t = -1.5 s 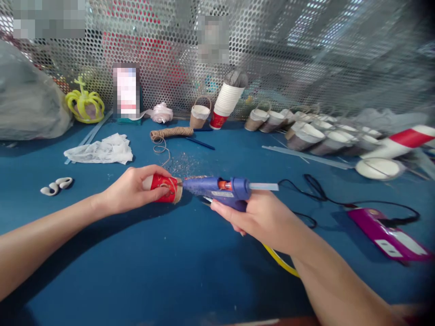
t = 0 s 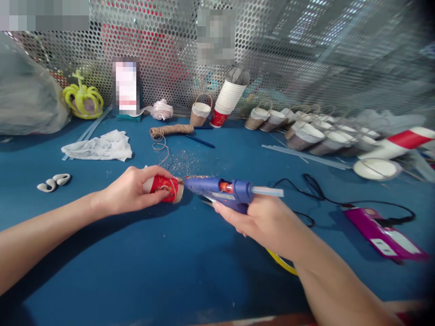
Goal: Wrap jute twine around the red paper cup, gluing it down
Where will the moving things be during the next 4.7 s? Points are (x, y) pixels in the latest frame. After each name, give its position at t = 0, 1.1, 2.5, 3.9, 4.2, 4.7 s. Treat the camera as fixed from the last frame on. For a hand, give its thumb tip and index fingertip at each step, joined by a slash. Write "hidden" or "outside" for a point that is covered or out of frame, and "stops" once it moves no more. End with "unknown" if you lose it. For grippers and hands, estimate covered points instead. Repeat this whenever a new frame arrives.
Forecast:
left hand: (166, 191)/(171, 179) (166, 195)/(174, 183) (167, 193)/(172, 180) (166, 198)/(176, 184) (166, 200)/(174, 186) (166, 195)/(174, 182)
right hand: (217, 203)/(235, 220) (216, 199)/(234, 214) (221, 206)/(239, 223) (216, 202)/(232, 212) (214, 199)/(229, 213) (218, 203)/(234, 216)

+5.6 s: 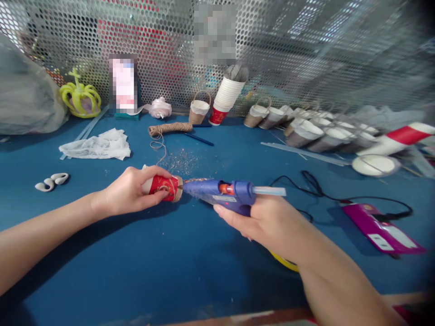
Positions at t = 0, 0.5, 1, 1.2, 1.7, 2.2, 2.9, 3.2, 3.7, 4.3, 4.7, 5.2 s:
red paper cup: (164, 187) (165, 190) (165, 190) (165, 190) (164, 192) (165, 193) (168, 197) (168, 202) (168, 203) (168, 203) (168, 204) (166, 195)
blue hot glue gun: (223, 193) (221, 183) (215, 178) (219, 167) (217, 156) (219, 159) stops
jute twine strand: (162, 154) (162, 154) (162, 154) (162, 154) (162, 154) (171, 158) (191, 166) (189, 166) (189, 168) (186, 169) (182, 170) (182, 167)
left hand: (165, 191)/(170, 178) (164, 198)/(173, 184) (164, 198)/(174, 184) (164, 197)/(173, 184) (165, 197)/(174, 185) (164, 198)/(173, 189) (172, 200)/(173, 186) (171, 205)/(172, 192) (169, 211)/(171, 198) (167, 213)/(172, 201) (168, 213)/(173, 203) (171, 196)/(169, 184)
right hand: (219, 206)/(238, 222) (215, 198)/(232, 211) (208, 195)/(222, 205) (211, 181)/(221, 189) (210, 157)/(217, 165) unknown

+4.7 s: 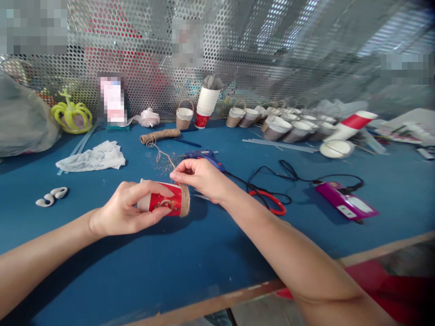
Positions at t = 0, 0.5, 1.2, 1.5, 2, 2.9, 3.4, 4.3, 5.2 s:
red paper cup: (165, 199) (162, 192) (156, 183) (156, 183) (154, 184) (158, 188) (159, 191) (159, 191) (162, 193)
jute twine strand: (174, 169) (174, 168) (161, 162) (161, 162) (160, 161) (162, 162) (163, 165) (163, 163) (169, 167)
left hand: (166, 207)/(169, 197) (167, 192)/(164, 183) (162, 181)/(159, 172) (163, 181)/(160, 172) (161, 174)/(156, 168) (161, 178)/(162, 170) (164, 180)/(163, 175) (163, 181)/(162, 175) (164, 184)/(165, 173)
right hand: (169, 175)/(174, 179) (174, 162)/(178, 171) (171, 182)/(175, 185) (172, 181)/(174, 184) (171, 182)/(174, 184) (177, 186)/(182, 191) (173, 194)/(181, 193) (174, 195)/(180, 194) (180, 186)/(180, 181)

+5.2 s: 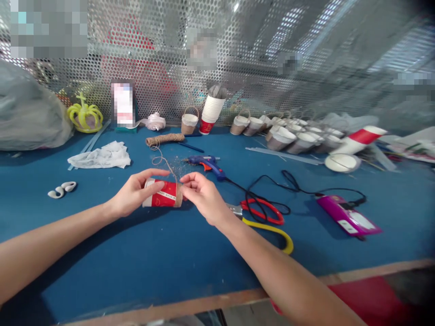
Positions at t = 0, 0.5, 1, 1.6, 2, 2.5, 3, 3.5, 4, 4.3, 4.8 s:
red paper cup: (163, 194) (164, 197) (166, 196) (166, 196) (163, 187) stops
blue hot glue gun: (209, 163) (209, 163) (209, 163) (205, 163) (205, 162) (211, 180) (207, 190) (207, 197) (208, 194) (209, 190) (207, 186)
jute twine strand: (171, 169) (165, 166) (160, 158) (155, 156) stops
left hand: (165, 185)/(167, 175) (167, 191)/(173, 180) (167, 192)/(168, 185) (167, 188)/(164, 187) (162, 186)/(161, 179) stops
right hand: (180, 189)/(180, 183) (176, 180)/(168, 168) (176, 187)/(165, 182) (209, 171)/(210, 163) (209, 170)/(210, 169) (203, 190)/(202, 193) (199, 199)/(204, 203) (201, 206)/(205, 208) (201, 201)/(209, 206) (202, 199)/(207, 202) (199, 195)/(205, 201)

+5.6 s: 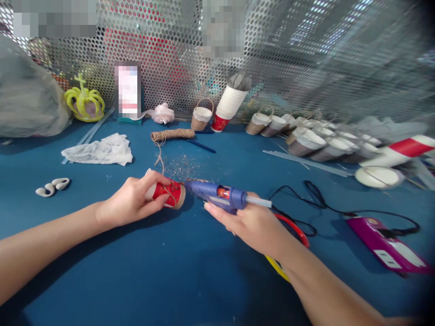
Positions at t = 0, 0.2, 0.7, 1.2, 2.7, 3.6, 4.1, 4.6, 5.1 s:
blue hot glue gun: (219, 195) (221, 198) (225, 206) (223, 215) (224, 202) (220, 186) (223, 160) (231, 166) (231, 166)
jute twine strand: (160, 158) (160, 158) (160, 158) (160, 158) (160, 158) (160, 158) (160, 158) (158, 162) (195, 166)
left hand: (164, 195)/(167, 186) (164, 193)/(166, 185) (166, 192)/(166, 184) (164, 191)/(164, 182) (164, 195)/(166, 186) (164, 195)/(166, 187) (164, 197)/(167, 187) (164, 197)/(167, 192) (168, 189)/(167, 177)
right hand: (208, 205)/(222, 221) (211, 207)/(218, 220) (214, 216)/(217, 220) (216, 223)/(220, 230) (212, 213)/(222, 224) (209, 200)/(216, 206) (216, 160)/(224, 171) (155, 169)/(162, 179) (190, 153)/(193, 161)

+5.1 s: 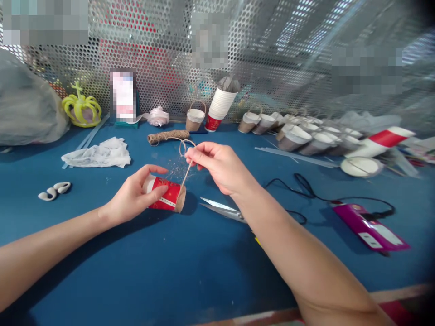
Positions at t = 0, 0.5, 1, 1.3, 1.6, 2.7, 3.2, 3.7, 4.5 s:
red paper cup: (165, 195) (167, 198) (168, 199) (168, 201) (168, 202) (167, 200) (159, 186) (154, 182) (155, 182)
jute twine strand: (190, 163) (191, 165) (190, 166) (188, 167) (186, 168) (175, 169) (174, 162) stops
left hand: (167, 186)/(165, 175) (170, 190)/(167, 180) (168, 196)/(168, 184) (167, 200)/(168, 187) (165, 203)/(168, 192) (165, 204)/(169, 198) (160, 173)/(159, 171) (158, 171)/(156, 169) (156, 172)/(157, 171)
right hand: (185, 151)/(189, 159) (185, 153)/(190, 161) (183, 157)/(188, 165) (180, 160)/(187, 167) (177, 164)/(185, 172) (169, 177)/(178, 185) (181, 158)/(186, 168) (171, 182)/(176, 186) (172, 183)/(175, 186)

